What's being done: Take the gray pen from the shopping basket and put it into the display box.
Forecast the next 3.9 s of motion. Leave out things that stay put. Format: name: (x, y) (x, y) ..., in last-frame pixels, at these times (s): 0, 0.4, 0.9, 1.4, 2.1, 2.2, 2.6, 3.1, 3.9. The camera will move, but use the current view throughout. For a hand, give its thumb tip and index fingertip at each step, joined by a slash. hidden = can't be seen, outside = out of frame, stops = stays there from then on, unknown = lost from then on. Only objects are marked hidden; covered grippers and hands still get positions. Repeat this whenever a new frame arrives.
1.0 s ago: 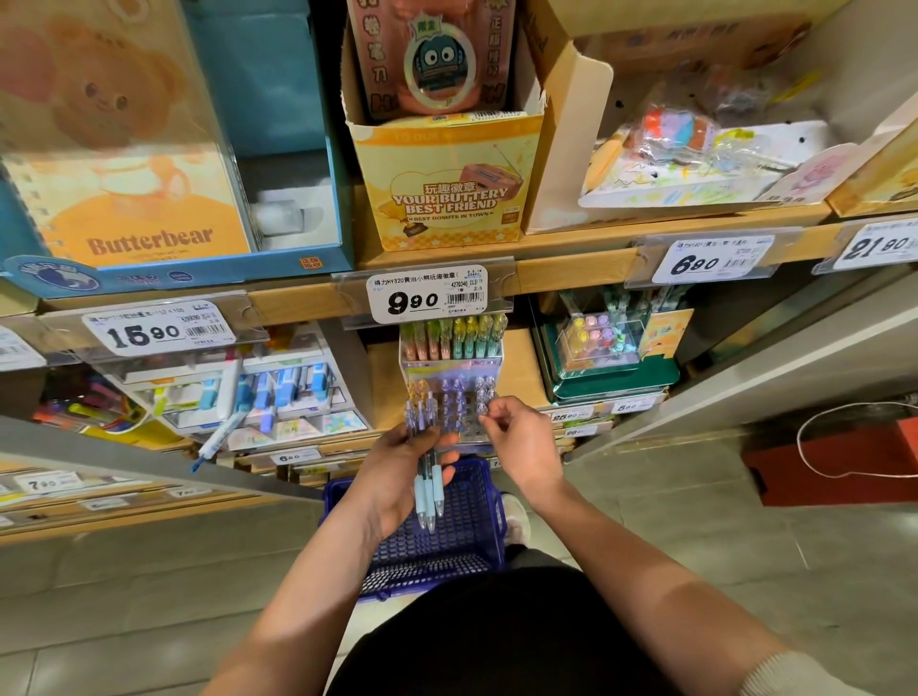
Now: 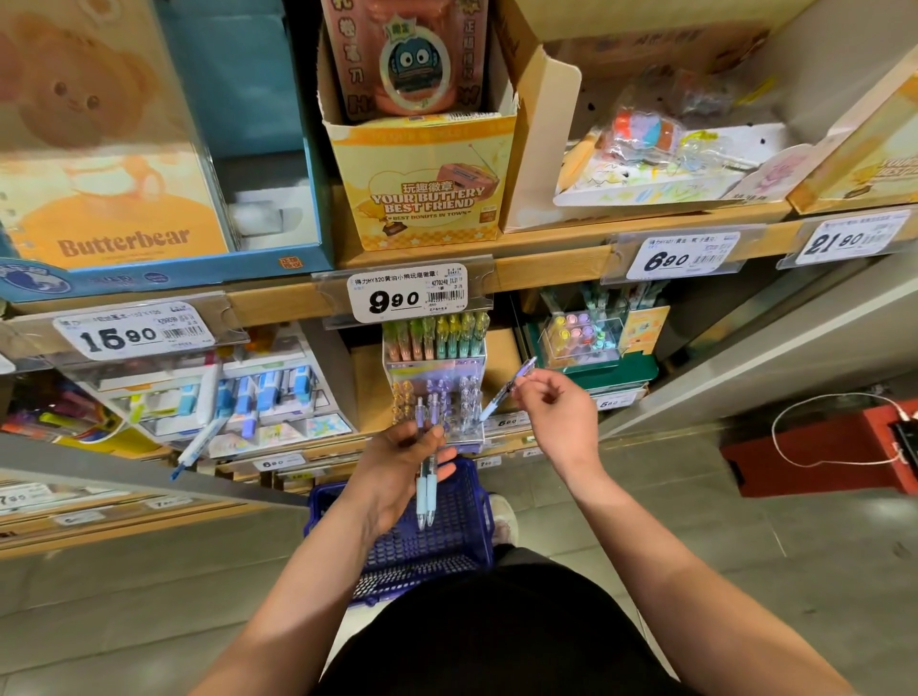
light blue and purple pen: (506, 390) (490, 398) (475, 408) hidden hidden hidden hidden hidden hidden
light blue and purple pen: (432, 465) (428, 461) (434, 452) (470, 431) (480, 414) (476, 417) (470, 416) hidden hidden
light blue and purple pen: (420, 465) (415, 464) (423, 460) (431, 465) (419, 464) (419, 464) (430, 462) (478, 432) (489, 409)
left hand: (437, 434)/(436, 435) (428, 431)/(431, 431) (434, 435)/(434, 428) (439, 433)/(441, 424) (421, 439)/(423, 428) (421, 441)/(424, 430) (435, 443)/(436, 431) (458, 435)/(464, 431) (421, 432)/(435, 436)
right hand: (520, 385)/(517, 384) (499, 401)/(500, 390) (486, 410)/(490, 400) (495, 405)/(492, 400) (482, 420)/(487, 404) (478, 422)/(482, 406) (476, 421)/(476, 415) (500, 419)/(495, 413) (497, 415)/(499, 410)

